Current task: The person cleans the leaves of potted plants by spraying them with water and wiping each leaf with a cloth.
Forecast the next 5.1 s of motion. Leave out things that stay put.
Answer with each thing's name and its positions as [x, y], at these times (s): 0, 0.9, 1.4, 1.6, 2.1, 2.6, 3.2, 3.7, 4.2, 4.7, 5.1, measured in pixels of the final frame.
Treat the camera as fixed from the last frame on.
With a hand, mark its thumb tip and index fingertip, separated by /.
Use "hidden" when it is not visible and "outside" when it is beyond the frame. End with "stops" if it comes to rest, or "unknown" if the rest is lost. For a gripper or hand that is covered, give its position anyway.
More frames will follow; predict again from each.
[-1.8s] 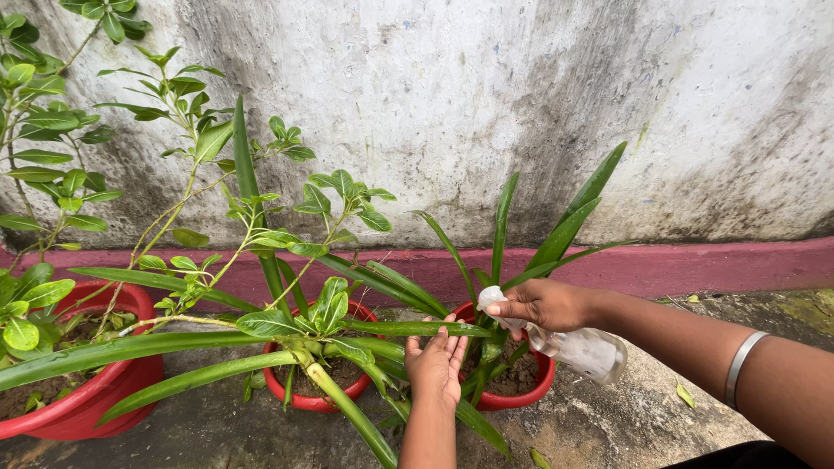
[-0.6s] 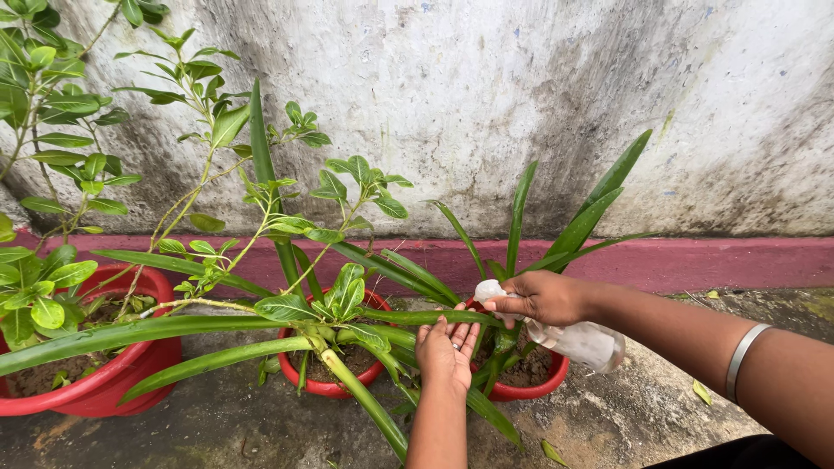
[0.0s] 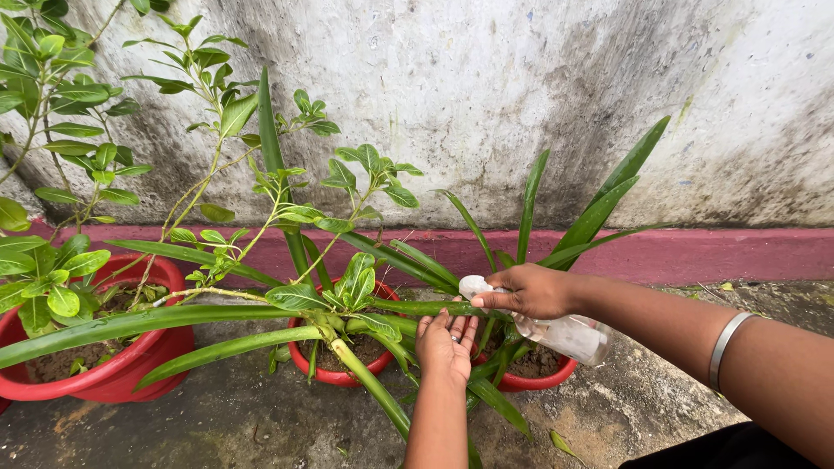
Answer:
clear plastic spray bottle: [550, 330] [550, 321] [546, 328] [547, 328] [547, 335] [541, 344] [520, 374] [517, 435] [488, 424] [517, 426] [512, 420]
left hand: [443, 312]/[439, 306] [431, 311]/[431, 306] [433, 312]/[433, 305] [431, 311]/[431, 304] [431, 304]/[428, 301] [419, 307]/[422, 304] [413, 337]/[414, 331] [422, 360]/[418, 344] [418, 360]/[409, 336] [424, 366]/[410, 335] [425, 369]/[410, 338]
right hand: [476, 304]/[490, 310] [477, 290]/[495, 305] [469, 286]/[488, 314] [468, 288]/[494, 313] [471, 291]/[482, 311] [486, 282]/[483, 318] [472, 290]/[461, 333] [459, 359]/[451, 375] [427, 354]/[425, 362] [448, 348]/[460, 375] [449, 340]/[452, 369]

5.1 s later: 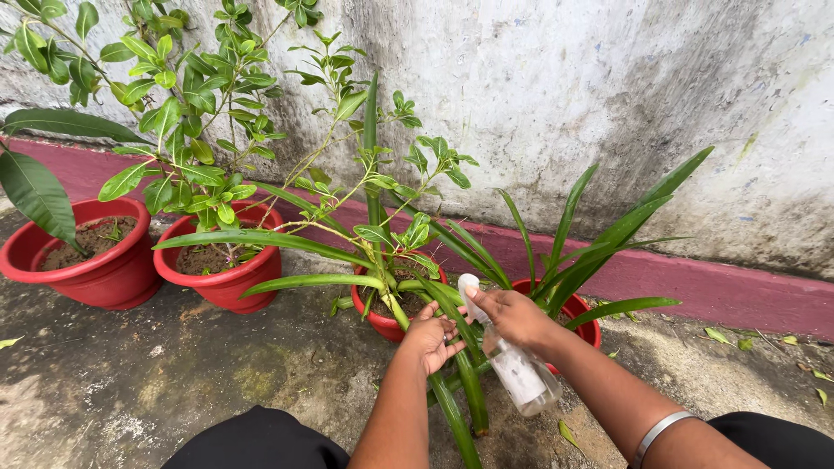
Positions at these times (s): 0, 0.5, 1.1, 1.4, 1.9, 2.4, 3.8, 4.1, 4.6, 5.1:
clear plastic spray bottle: [509, 360] [506, 348] [494, 355] [494, 335] [478, 328] [473, 329] [464, 313] [459, 320] [490, 324] [512, 341]
left hand: [453, 323]/[446, 299] [451, 330]/[444, 303] [444, 306]/[448, 303] [446, 305]/[451, 297] [439, 292]/[440, 292] [437, 304]/[433, 294] [441, 312]/[429, 295] stops
right hand: [472, 289]/[472, 316] [464, 278]/[471, 304] [457, 281]/[457, 302] [463, 267]/[460, 298] [441, 267]/[444, 286] [437, 266]/[447, 284] [430, 255]/[435, 269] [428, 257]/[433, 275] [451, 258]/[460, 295] [462, 277]/[475, 312]

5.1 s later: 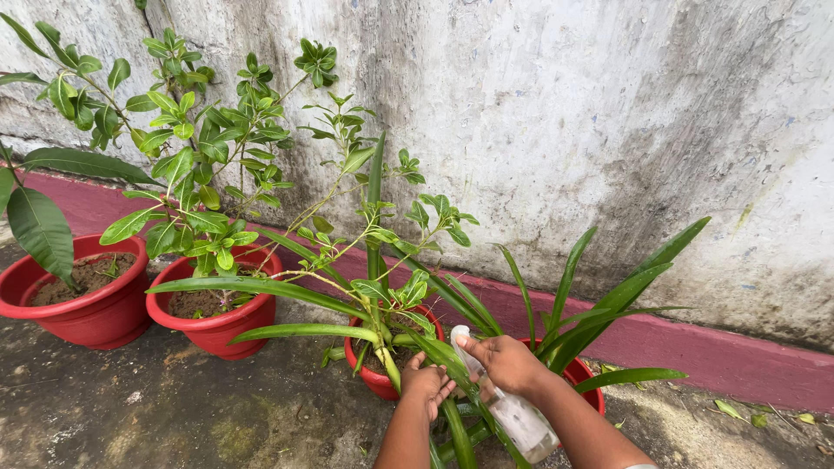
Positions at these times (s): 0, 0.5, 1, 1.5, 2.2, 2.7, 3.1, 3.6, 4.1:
clear plastic spray bottle: [511, 409] [525, 407] [544, 319] [528, 319] [530, 266] [530, 248] [528, 245] [521, 243] [515, 241]
left hand: [444, 368]/[426, 352] [443, 361]/[439, 353] [452, 301]/[443, 302] [446, 295]/[442, 295] [479, 213]/[486, 209] [481, 196]/[489, 191] [483, 199]/[490, 189] [484, 200]/[495, 198] [487, 200]/[498, 200]
right hand: [460, 337]/[472, 374] [483, 334]/[490, 368] [522, 254]/[512, 288] [503, 260]/[496, 293] [523, 195]/[504, 224] [519, 178]/[499, 206] [514, 178]/[504, 210] [510, 179]/[502, 207] [506, 178]/[494, 200]

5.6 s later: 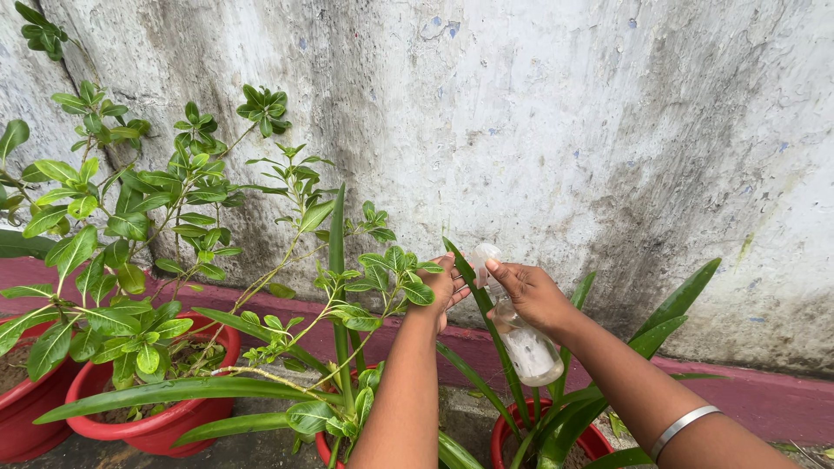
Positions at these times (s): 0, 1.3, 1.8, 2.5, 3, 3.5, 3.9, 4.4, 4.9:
clear plastic spray bottle: [521, 335] [523, 336] [530, 340] [532, 343] [534, 344] [532, 346] [531, 346] [534, 341] [541, 352]
left hand: [449, 256]/[459, 258] [451, 258]/[461, 260] [451, 260]/[458, 264] [453, 260]/[459, 265] [456, 262]/[460, 266] [460, 267]/[465, 271] [460, 269]/[466, 274] stops
right hand: [492, 262]/[478, 284] [493, 266]/[483, 290] [494, 272]/[489, 298] [499, 275]/[488, 294] [498, 277]/[493, 296] [495, 280]/[486, 297] [499, 282]/[491, 298] [502, 275]/[498, 297] [499, 288]/[498, 301]

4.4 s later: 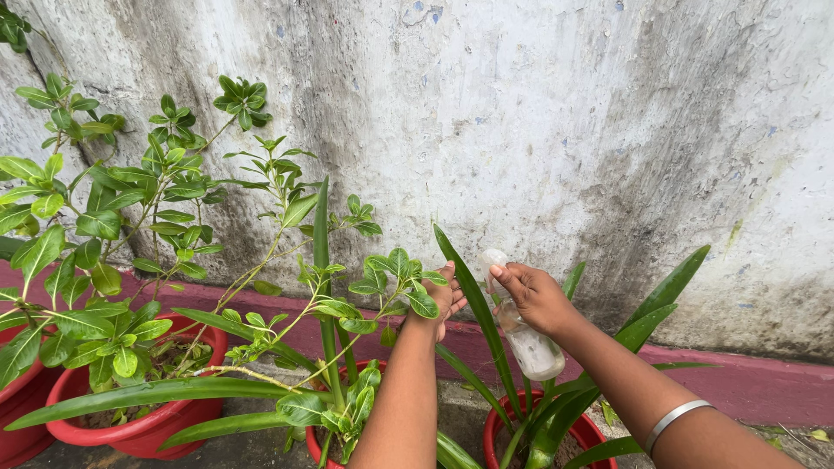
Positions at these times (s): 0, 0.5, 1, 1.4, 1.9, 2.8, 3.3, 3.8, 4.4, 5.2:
clear plastic spray bottle: [526, 334] [534, 344] [532, 344] [533, 343] [538, 348] [545, 354] [552, 355] [557, 358] [558, 357] [563, 365]
left hand: [450, 264]/[456, 270] [451, 267]/[459, 273] [453, 270]/[458, 279] [453, 271]/[453, 282] [455, 276]/[458, 286] [457, 282]/[460, 289] [457, 285]/[459, 291] [457, 288]/[460, 295] [461, 293]/[464, 302] [459, 295]/[462, 304]
right hand: [493, 267]/[490, 289] [491, 280]/[490, 294] [488, 281]/[486, 302] [494, 280]/[489, 299] [494, 283]/[493, 305] [501, 292]/[497, 313] [509, 292]/[504, 312] [510, 297]/[511, 321] [507, 298]/[515, 327] [507, 307]/[512, 331]

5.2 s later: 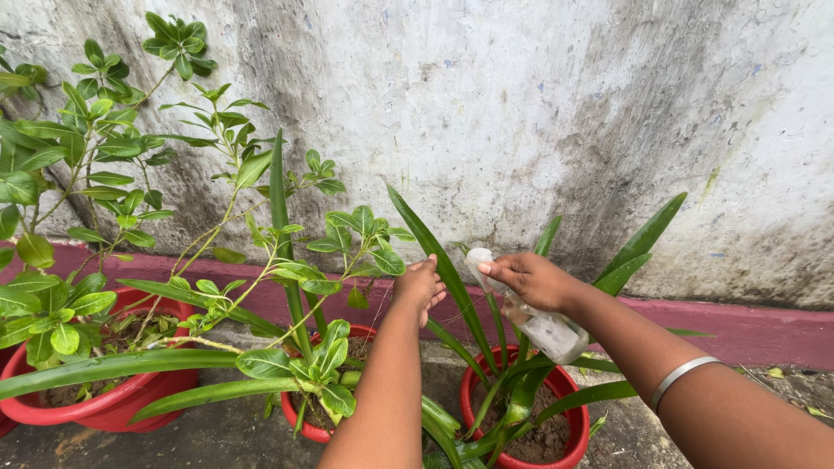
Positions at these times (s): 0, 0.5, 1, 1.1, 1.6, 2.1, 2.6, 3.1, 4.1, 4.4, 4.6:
clear plastic spray bottle: [540, 322] [543, 323] [542, 326] [543, 327] [546, 333] [558, 328] [561, 333] [561, 335] [505, 297] [483, 283] [480, 279]
left hand: [433, 257]/[438, 265] [436, 267]/[440, 276] [435, 273]/[441, 281] [436, 274]/[442, 281] [437, 276]/[443, 284] [439, 278]/[445, 286] [439, 278]/[445, 287] [438, 278]/[445, 287] [437, 244]/[446, 252] [429, 222]/[432, 219] [427, 213]/[427, 208]
right hand: [481, 266]/[488, 290] [481, 275]/[493, 293] [484, 274]/[489, 287] [482, 275]/[487, 291] [487, 279]/[488, 293] [501, 269]/[502, 290] [497, 283]/[510, 309] [499, 285]/[513, 312] [466, 226]/[462, 252] [444, 202]/[445, 235] [442, 202]/[450, 238]

